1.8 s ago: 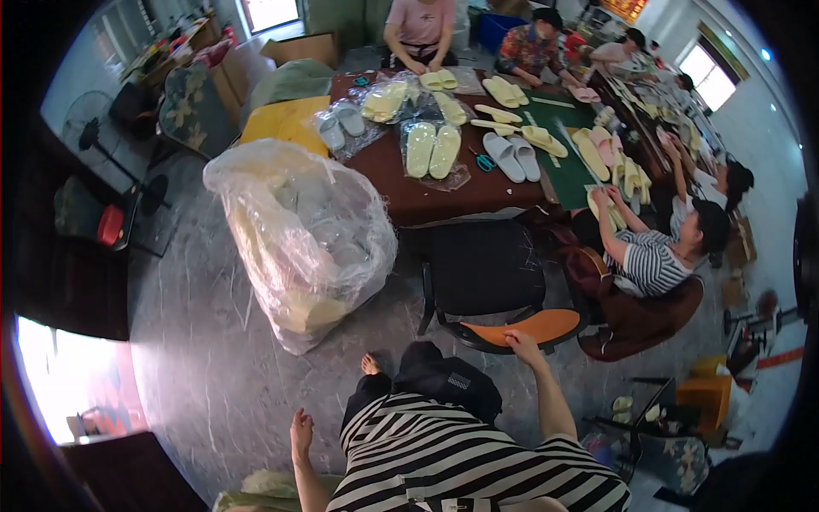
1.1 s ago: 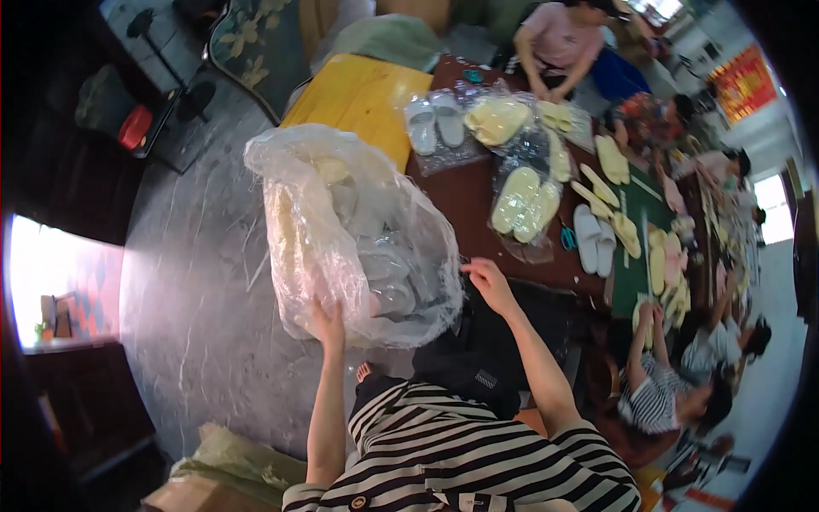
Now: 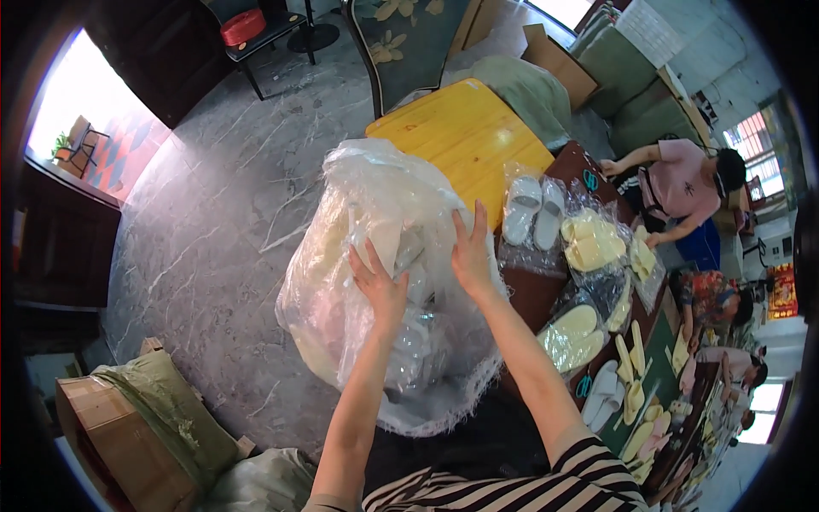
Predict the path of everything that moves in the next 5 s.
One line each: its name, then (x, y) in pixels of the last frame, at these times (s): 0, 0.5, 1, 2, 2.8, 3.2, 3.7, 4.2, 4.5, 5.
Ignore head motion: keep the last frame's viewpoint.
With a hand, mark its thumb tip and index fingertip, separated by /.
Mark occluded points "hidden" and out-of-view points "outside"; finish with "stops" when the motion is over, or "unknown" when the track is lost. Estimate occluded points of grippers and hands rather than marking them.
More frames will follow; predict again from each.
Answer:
large translucent plastic sack: (390, 288) (384, 281) (377, 301) (386, 301) (407, 317) stops
pair of pale yellow slippers: (571, 339) (571, 339) (571, 339) (571, 339) (571, 339) (581, 374) (546, 366) (517, 368) (522, 371) (507, 366)
clear plastic slipper bag: (568, 346) (568, 346) (568, 346) (568, 346) (568, 346) (577, 379) (545, 374) (517, 376) (525, 376) (509, 372)
left hand: (390, 274)/(365, 240) (268, 288)/(278, 274) (256, 282)/(254, 271) (317, 399)/(318, 392) (396, 402)/(399, 389) (552, 378)/(549, 361) (501, 372)/(510, 365) (459, 379)/(457, 361) (470, 374)/(467, 361) (469, 380)/(467, 372)
right hand: (460, 241)/(457, 211) (438, 180)/(441, 167) (454, 193)/(445, 197) (458, 411)/(442, 408) (553, 379)/(577, 371) (602, 381)/(602, 375) (547, 438)/(541, 434) (561, 396)/(561, 390) (578, 397)/(574, 389) (530, 386)/(544, 362)

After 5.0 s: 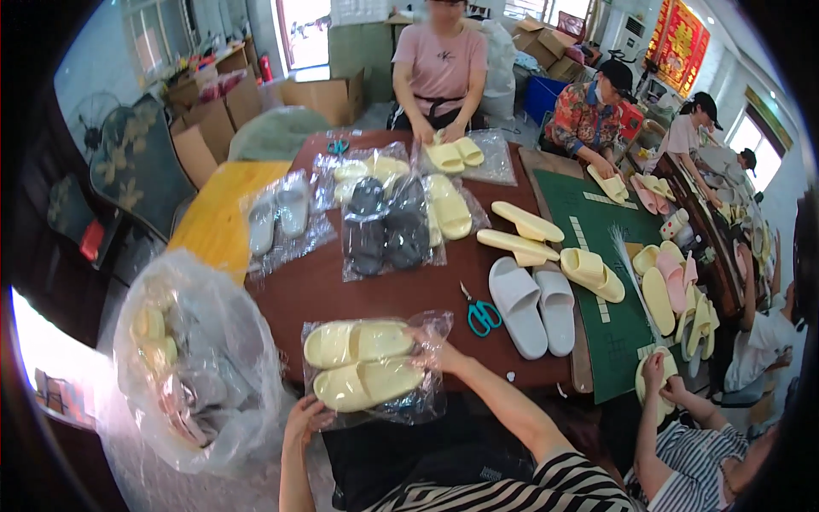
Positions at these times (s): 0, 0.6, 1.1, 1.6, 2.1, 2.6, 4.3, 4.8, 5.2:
pair of pale yellow slippers: (363, 364) (364, 360) (411, 355) (419, 361) (518, 348) (592, 369) (570, 302) stops
clear plastic slipper bag: (376, 369) (377, 364) (409, 363) (406, 366) (423, 345) (419, 359) (392, 383) (401, 372) (421, 370)
clear plastic slipper bag: (189, 405) (189, 405) (189, 405) (189, 405) (189, 405) (189, 405) (189, 405) (193, 390) (205, 360)
pink slipper: (180, 392) (180, 392) (180, 392) (180, 392) (180, 392) (180, 392) (180, 392) (196, 375) (210, 360)
pink slipper: (193, 423) (193, 423) (193, 423) (193, 423) (193, 423) (193, 423) (193, 423) (254, 409) (307, 393)
left hand: (321, 403)/(323, 397) (322, 397)/(324, 386) (324, 399)/(314, 377) (331, 343)/(335, 347) (366, 354)/(367, 332) (365, 364)/(355, 339) (342, 368)/(327, 340) (187, 395)/(183, 387) (180, 359)/(176, 338)
right hand: (408, 367)/(402, 329) (397, 359)/(393, 338) (450, 347)/(447, 338) (460, 362)/(460, 354) (558, 359)/(558, 353) (624, 393)/(625, 387) (428, 380)/(418, 360) (421, 388)/(410, 367) (408, 388)/(399, 366)

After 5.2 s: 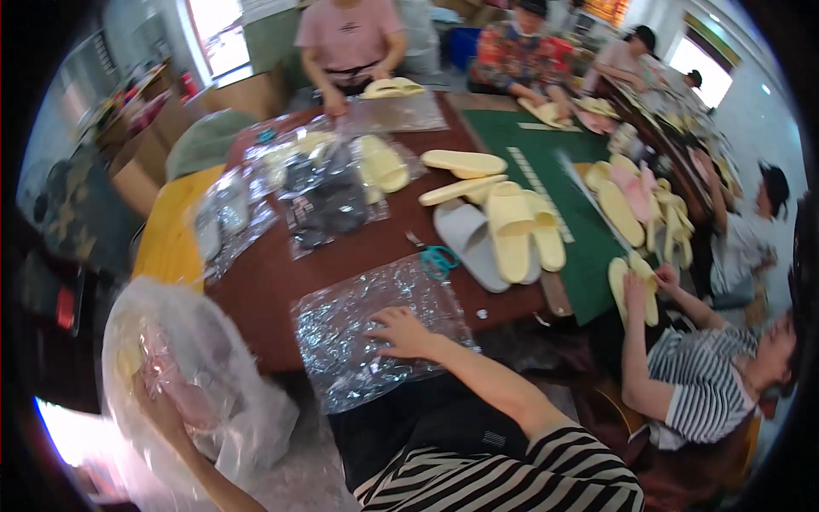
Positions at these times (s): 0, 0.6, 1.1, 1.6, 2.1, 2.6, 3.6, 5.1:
clear plastic slipper bag: (381, 329) (376, 353) stops
clear plastic slipper bag: (179, 378) (368, 297) (379, 305) (376, 311) (374, 313) (374, 311) (377, 334) (382, 338)
pink slipper: (186, 378) (353, 276) (355, 283) (354, 288) (357, 288) (357, 291) (360, 317) (390, 293)
pink slipper: (285, 380) (367, 319) (368, 324) (374, 333) (372, 337) (373, 338) (382, 366) (396, 347)
left hand: (157, 384)/(149, 364) (329, 320)/(314, 304) (313, 345)/(299, 324) (326, 325)/(309, 307) (325, 327)/(313, 306) (332, 328)/(316, 307) (310, 327)/(304, 308) (308, 317)/(303, 300)
right hand: (380, 354)/(365, 334) (382, 357)/(377, 327) (415, 384)/(401, 371) (449, 296)/(445, 293) (443, 296)/(439, 293) (410, 295)/(407, 272) (414, 334)/(402, 325) (440, 332)/(429, 310)

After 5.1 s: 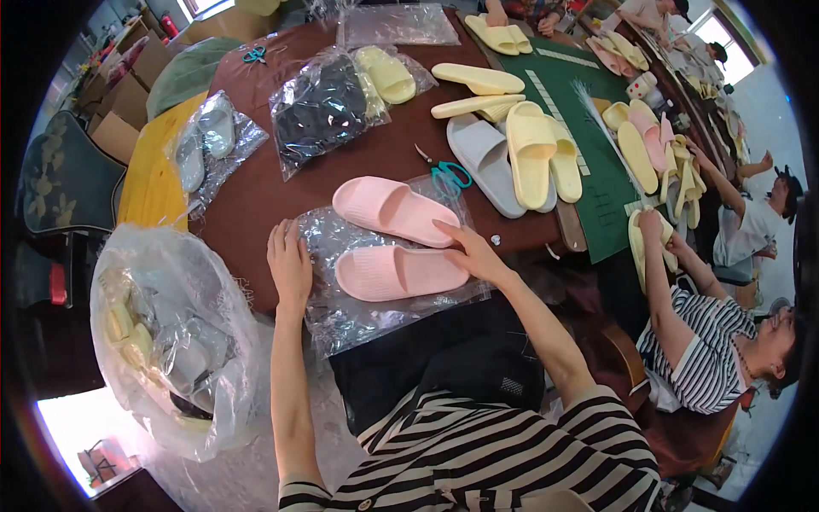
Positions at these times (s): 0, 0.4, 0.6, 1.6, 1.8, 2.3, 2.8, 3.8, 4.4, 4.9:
teal-handled scissors: (445, 173) (445, 173) (445, 173) (445, 173) (445, 173) (442, 172) (435, 166) (449, 226) (458, 183) (458, 183)
left hand: (301, 241)/(295, 222) (408, 234)/(402, 206) (406, 239)/(399, 214) (402, 233)/(392, 207) (404, 233)/(396, 214) (408, 233)/(404, 230) (410, 231)/(407, 225) (409, 235)/(403, 236) (409, 228)/(409, 225) (469, 238)/(477, 232)
right hand: (450, 256)/(438, 232) (441, 230)/(433, 220) (443, 233)/(437, 224) (491, 225)/(493, 225) (503, 233)/(507, 232) (461, 177)/(462, 175) (448, 180)/(446, 160) (453, 236)/(460, 220) (443, 209)/(435, 197) (443, 251)/(433, 230)

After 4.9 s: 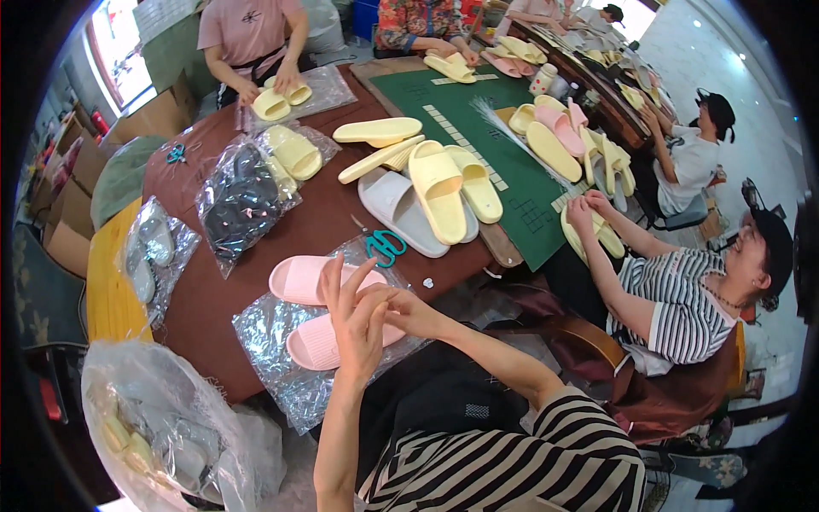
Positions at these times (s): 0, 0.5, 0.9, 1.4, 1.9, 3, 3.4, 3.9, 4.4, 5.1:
pink slipper: (320, 280) (320, 280) (320, 280) (320, 280) (320, 280) (320, 280) (320, 280) (321, 278) (391, 290) (358, 322)
pink slipper: (335, 339) (335, 339) (335, 339) (335, 339) (335, 339) (335, 339) (335, 339) (345, 331) (353, 327) (344, 337)
left hand: (383, 300)/(390, 293) (377, 311)/(393, 302) (354, 326)/(356, 302) (339, 331)/(342, 309) (341, 328)/(343, 309) (338, 319)/(341, 300) (331, 322)/(328, 298) (340, 354)/(306, 317) (337, 361)/(309, 311) (337, 366)/(313, 313)
right hand: (370, 315)/(356, 299) (453, 338)/(445, 339) (543, 358)/(537, 358) (485, 369)/(488, 361) (473, 370)/(484, 346) (469, 392)/(474, 373) (477, 395)/(468, 390) (338, 280)/(340, 286) (402, 304)/(413, 301) (364, 338)/(362, 318)

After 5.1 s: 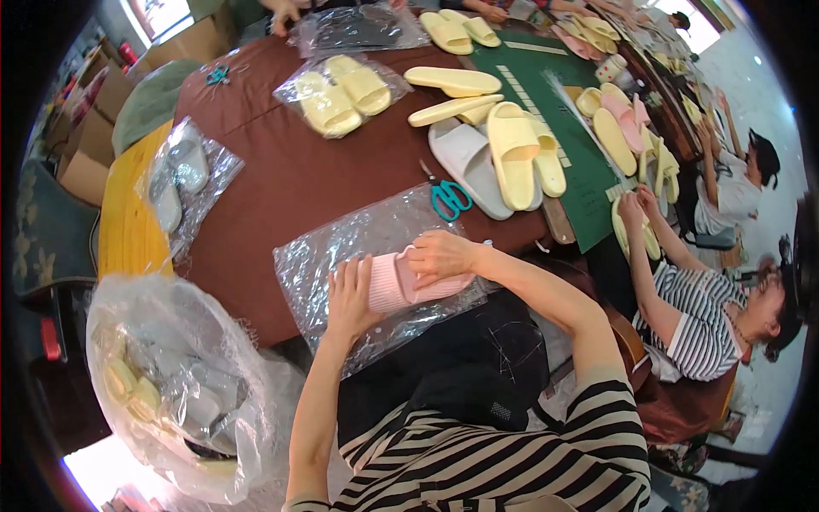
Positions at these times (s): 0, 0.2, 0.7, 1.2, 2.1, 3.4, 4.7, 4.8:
pink slipper: (412, 273) (406, 275) (561, 207) (520, 155) (524, 169) stops
pink slipper: (395, 287) (409, 287) (555, 218) (523, 165) (528, 177) stops
bagged pair of yellow slippers: (132, 390) (132, 390) (132, 390) (132, 390) (132, 390) (80, 358) (261, 127) (261, 127)
left hand: (382, 316)/(369, 258) (365, 292)/(339, 248) (362, 304)/(357, 272) (376, 294)/(369, 261) (177, 363)/(141, 381) (74, 407)/(76, 405) (258, 365)/(216, 327) (258, 360)/(216, 323)
right hand: (420, 291)/(422, 271) (442, 294)/(455, 274) (571, 205)/(577, 213) (558, 143)/(565, 140) (395, 268)/(380, 249) (383, 262)/(385, 248) (285, 262)/(270, 247) (269, 256)/(250, 235)

